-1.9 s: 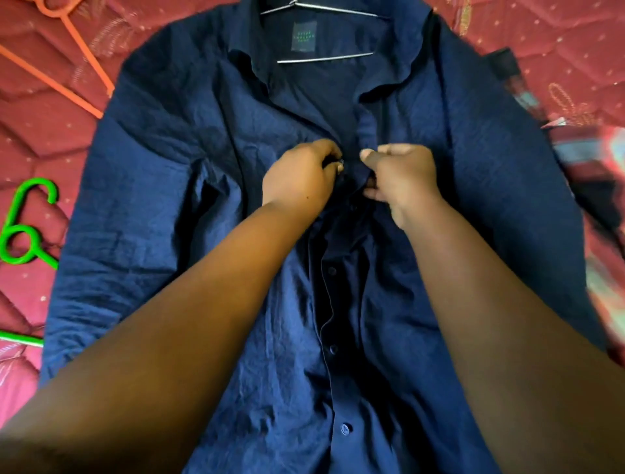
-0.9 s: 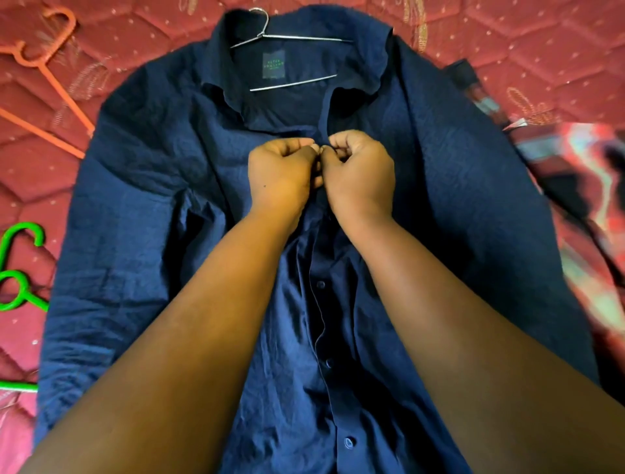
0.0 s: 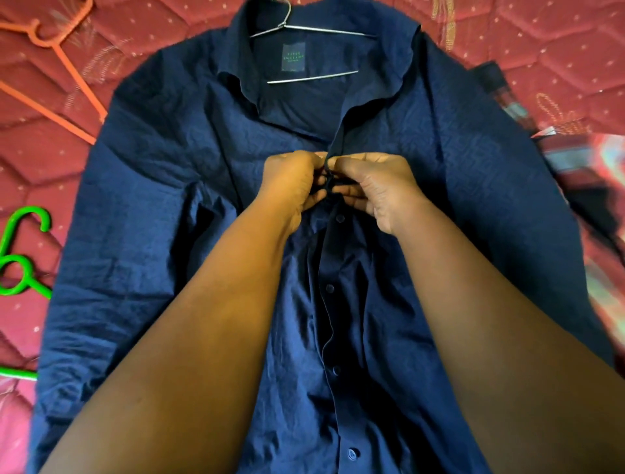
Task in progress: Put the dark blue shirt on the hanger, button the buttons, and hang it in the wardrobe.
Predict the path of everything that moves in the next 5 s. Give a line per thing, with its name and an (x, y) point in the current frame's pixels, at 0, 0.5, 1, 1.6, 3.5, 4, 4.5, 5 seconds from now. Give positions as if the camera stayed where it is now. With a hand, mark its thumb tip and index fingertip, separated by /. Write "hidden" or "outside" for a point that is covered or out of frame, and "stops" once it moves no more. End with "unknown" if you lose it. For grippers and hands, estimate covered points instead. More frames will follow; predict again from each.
dark blue shirt: (327, 274) (327, 270) (322, 263) (316, 255) hidden hidden hidden hidden
left hand: (322, 163)/(330, 158) (330, 153)/(325, 164) (308, 161)/(314, 163) (278, 130)/(279, 136) unknown
right hand: (328, 160)/(334, 164) (330, 156)/(327, 173) (321, 154)/(331, 170) (388, 109)/(371, 99) unknown

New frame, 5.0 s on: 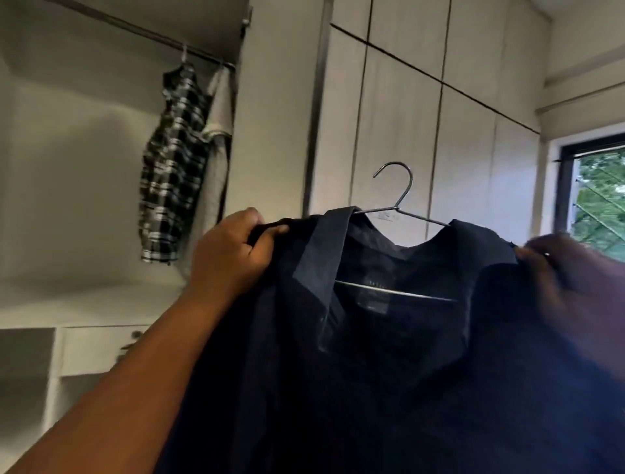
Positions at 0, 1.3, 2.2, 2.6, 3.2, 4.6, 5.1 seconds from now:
dark blue shirt: (381, 391) (142, 175) (93, 150) (116, 156) (128, 152) (111, 184) (111, 184)
silver wire hanger: (395, 215) (153, 37) hidden hidden hidden hidden hidden
left hand: (280, 224)/(261, 235) (34, 71)/(8, 33) (56, 85)/(47, 59) (90, 102)/(87, 75) (93, 108)/(89, 90) (102, 140)/(95, 120) (90, 217)/(93, 199)
right hand: (513, 247)/(521, 253) (205, 45)/(215, 38) (134, 39)/(140, 29) (150, 66)/(154, 61) (153, 58)/(159, 52) (104, 137)/(122, 117) (96, 214)/(118, 201)

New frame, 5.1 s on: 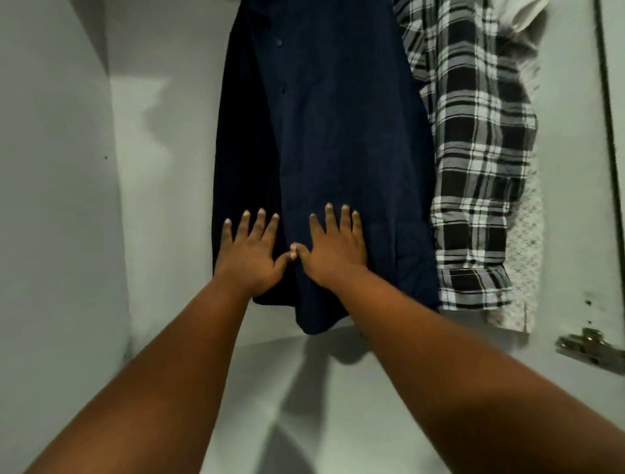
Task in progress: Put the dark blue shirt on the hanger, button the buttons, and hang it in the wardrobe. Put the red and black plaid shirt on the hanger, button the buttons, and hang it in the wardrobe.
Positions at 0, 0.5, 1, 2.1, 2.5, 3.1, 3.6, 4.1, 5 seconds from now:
left hand: (295, 250)/(273, 216) (377, 427)/(333, 358) outside unknown
right hand: (295, 242)/(315, 210) (385, 427)/(392, 378) outside unknown

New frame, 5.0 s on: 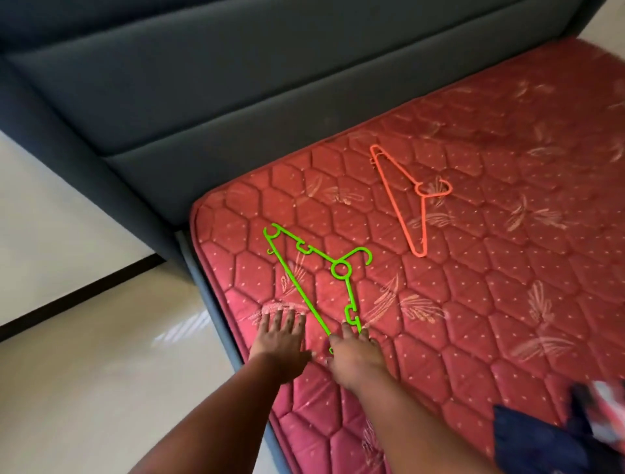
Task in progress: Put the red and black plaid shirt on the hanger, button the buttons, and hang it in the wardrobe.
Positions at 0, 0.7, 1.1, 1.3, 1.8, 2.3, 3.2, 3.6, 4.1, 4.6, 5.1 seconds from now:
green plastic hanger: (322, 279) (322, 286) (332, 336) (353, 371) outside outside outside outside outside outside hidden
red and black plaid shirt: (603, 415) (603, 415) (603, 415) (603, 415) (603, 415) (603, 415) (603, 415) (603, 415) (603, 415) outside outside
left hand: (316, 347)/(302, 307) (325, 347)/(316, 307) (325, 415)/(316, 362) (330, 447)/(282, 400) unknown
right hand: (329, 352)/(332, 332) (374, 353)/(371, 344) (397, 420)/(391, 408) outside/(422, 473) outside unknown

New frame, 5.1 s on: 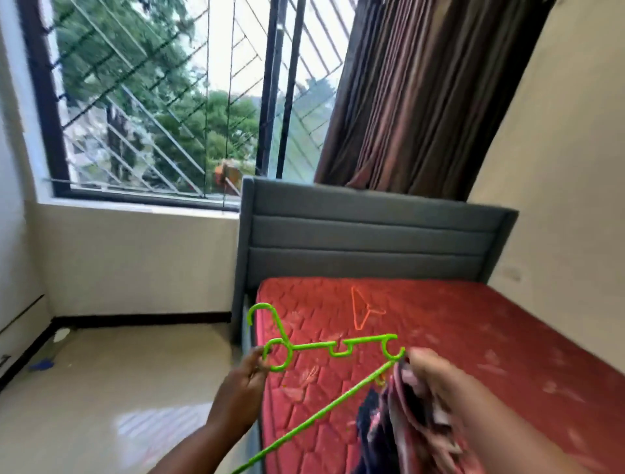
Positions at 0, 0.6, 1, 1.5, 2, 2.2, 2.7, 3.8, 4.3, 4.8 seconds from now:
green plastic hanger: (298, 371) (114, 275) (64, 265) (64, 279) (118, 279) (133, 276) (173, 254) (84, 210) (125, 213) (216, 211)
red and black plaid shirt: (415, 430) (288, 310) (229, 322) (240, 309) (255, 315) (266, 309) (293, 304) (310, 245) (356, 259) (376, 271)
left hand: (267, 364)/(277, 350) (51, 266)/(56, 251) outside (3, 258)/(1, 242) (75, 263)/(88, 268) (85, 262)/(93, 270) (127, 225)/(139, 237) unknown
right hand: (409, 372)/(406, 378) (259, 173)/(277, 182) (227, 178)/(234, 188) (217, 197)/(226, 204) (166, 211)/(186, 215) (211, 162)/(216, 164) (218, 120)/(231, 123) (207, 21)/(307, 56) outside/(341, 62) (345, 43)/(429, 85)

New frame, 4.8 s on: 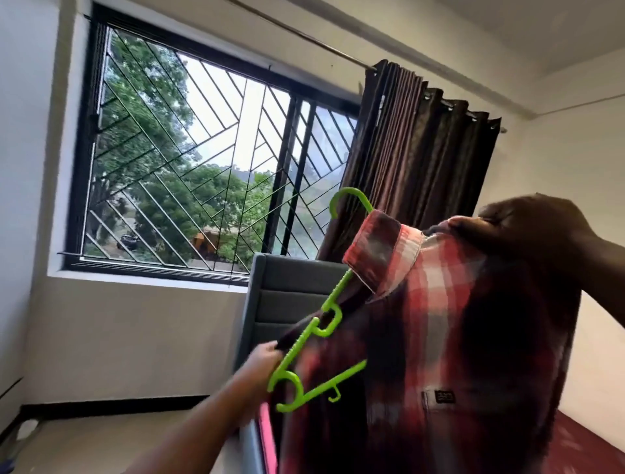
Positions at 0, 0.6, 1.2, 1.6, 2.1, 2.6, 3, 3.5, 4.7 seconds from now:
green plastic hanger: (327, 313) (409, 232) (418, 252) (352, 255) (328, 306) (375, 317) (405, 325) (440, 437) (440, 437)
red and black plaid shirt: (425, 357) (440, 312) (394, 307) (346, 337) (296, 387) (338, 392) (371, 400) (370, 413) (356, 448)
left hand: (296, 364)/(293, 366) (371, 208)/(394, 218) (370, 272)/(337, 262) (282, 269)/(274, 274) (267, 299)/(262, 299) (330, 306)/(317, 308) (364, 310)/(351, 311) (391, 345)/(382, 345) (316, 472)/(319, 473)
right hand: (448, 223)/(485, 238) (479, 245)/(492, 257) (472, 265)/(468, 291) (404, 259)/(403, 287) (365, 342)/(370, 342) (407, 349)/(406, 353) (431, 357)/(431, 358) (446, 391)/(471, 390) outside

